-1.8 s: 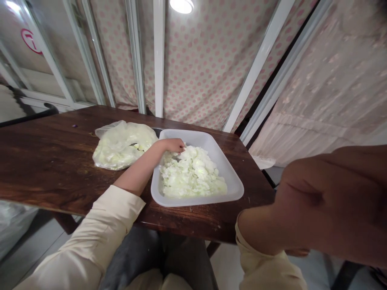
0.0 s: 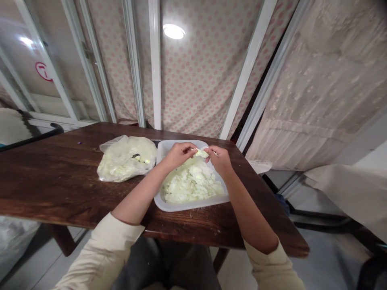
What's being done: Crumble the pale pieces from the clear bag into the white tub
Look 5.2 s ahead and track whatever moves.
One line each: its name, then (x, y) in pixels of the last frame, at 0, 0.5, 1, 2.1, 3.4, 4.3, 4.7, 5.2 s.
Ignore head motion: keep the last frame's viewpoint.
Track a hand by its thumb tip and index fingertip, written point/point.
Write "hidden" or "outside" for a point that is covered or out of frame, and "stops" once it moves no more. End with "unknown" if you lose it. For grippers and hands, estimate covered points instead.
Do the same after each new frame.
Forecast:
left hand: (198, 152)/(198, 153) (199, 154)/(199, 155) (199, 156)/(196, 156) (199, 160)/(198, 162) (197, 157)/(193, 161) (197, 158)/(194, 161) (196, 157)/(190, 162) (198, 160)/(192, 165)
right hand: (205, 149)/(205, 155) (203, 153)/(207, 157) (199, 156)/(198, 161) (199, 158)/(206, 164) (198, 157)/(198, 160) (198, 157)/(204, 164) stops

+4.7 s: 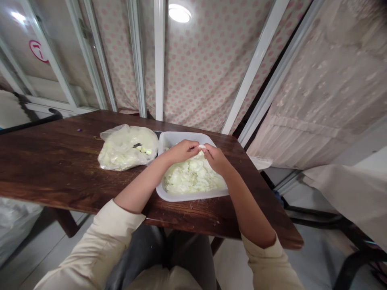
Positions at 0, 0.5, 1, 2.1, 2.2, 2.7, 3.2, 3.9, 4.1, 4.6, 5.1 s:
left hand: (200, 150)/(193, 154) (201, 152)/(195, 157) (203, 152)/(195, 159) (200, 157)/(195, 161) (199, 159)/(200, 155) (204, 159)/(200, 158) (199, 150)/(198, 154) (206, 146)/(196, 153) (206, 148)/(198, 154) (202, 149)/(200, 149) (205, 148)/(200, 151)
right hand: (202, 149)/(206, 156) (202, 150)/(204, 157) (203, 149)/(208, 157) (208, 157)/(205, 151) (207, 156)/(203, 152) (199, 154)/(203, 153) (201, 151)/(204, 149) (201, 153)/(205, 152) (201, 153)/(206, 153) (202, 150)/(208, 151) (203, 149)/(205, 148)

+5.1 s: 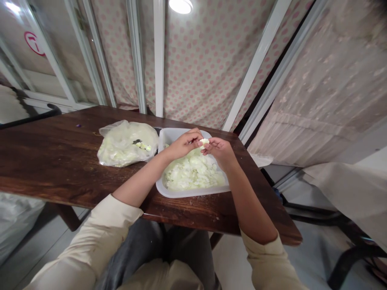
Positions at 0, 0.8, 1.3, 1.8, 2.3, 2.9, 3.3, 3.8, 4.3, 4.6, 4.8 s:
right hand: (203, 145)/(205, 144) (203, 144)/(205, 147) (203, 147)/(205, 146) (202, 147)/(203, 148) (202, 148)/(200, 145) (209, 140)/(200, 149) (205, 143)/(206, 148) (208, 141)/(206, 149) (208, 140)/(209, 154) (206, 148)/(210, 149) (204, 144)/(203, 150)

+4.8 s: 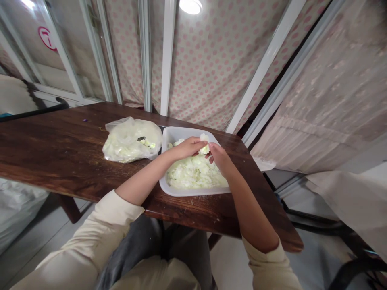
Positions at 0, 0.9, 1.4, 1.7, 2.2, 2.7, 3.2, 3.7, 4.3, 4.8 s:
pale layered vegetable chunk: (204, 147) (203, 149) (205, 150) (207, 148) (202, 149) (202, 149) (203, 158) (203, 155) stops
left hand: (209, 142)/(203, 152) (209, 141)/(202, 151) (211, 142)/(205, 152) (211, 143)/(203, 150) (207, 144)/(203, 151) (209, 142)/(199, 150) (213, 150)/(206, 160) (212, 150)/(204, 158) (212, 150)/(202, 157) (211, 147)/(200, 155)
right hand: (208, 145)/(206, 150) (208, 145)/(211, 152) (208, 144)/(211, 152) (214, 143)/(216, 152) (207, 144)/(209, 151) (215, 142)/(215, 153) (214, 141)/(215, 152) (215, 140)/(210, 150) (211, 143)/(217, 155) (223, 137)/(222, 154)

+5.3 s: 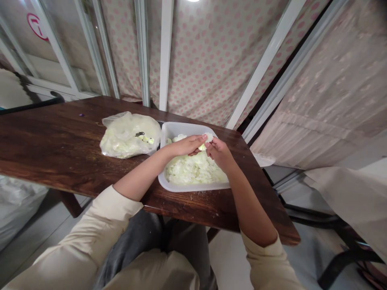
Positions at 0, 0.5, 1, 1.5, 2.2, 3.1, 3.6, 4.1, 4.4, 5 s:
left hand: (209, 138)/(205, 150) (209, 140)/(202, 146) (209, 138)/(203, 148) (208, 135)/(202, 146) (208, 137)/(200, 144) (208, 134)/(200, 145) (211, 141)/(205, 146) (209, 137)/(202, 143) (209, 138)/(204, 145) (209, 139)/(201, 147)
right hand: (205, 143)/(206, 148) (215, 139)/(217, 148) (208, 141)/(209, 149) (203, 143)/(206, 151) (209, 139)/(212, 151) (203, 144)/(207, 148) (210, 139)/(212, 147) unknown

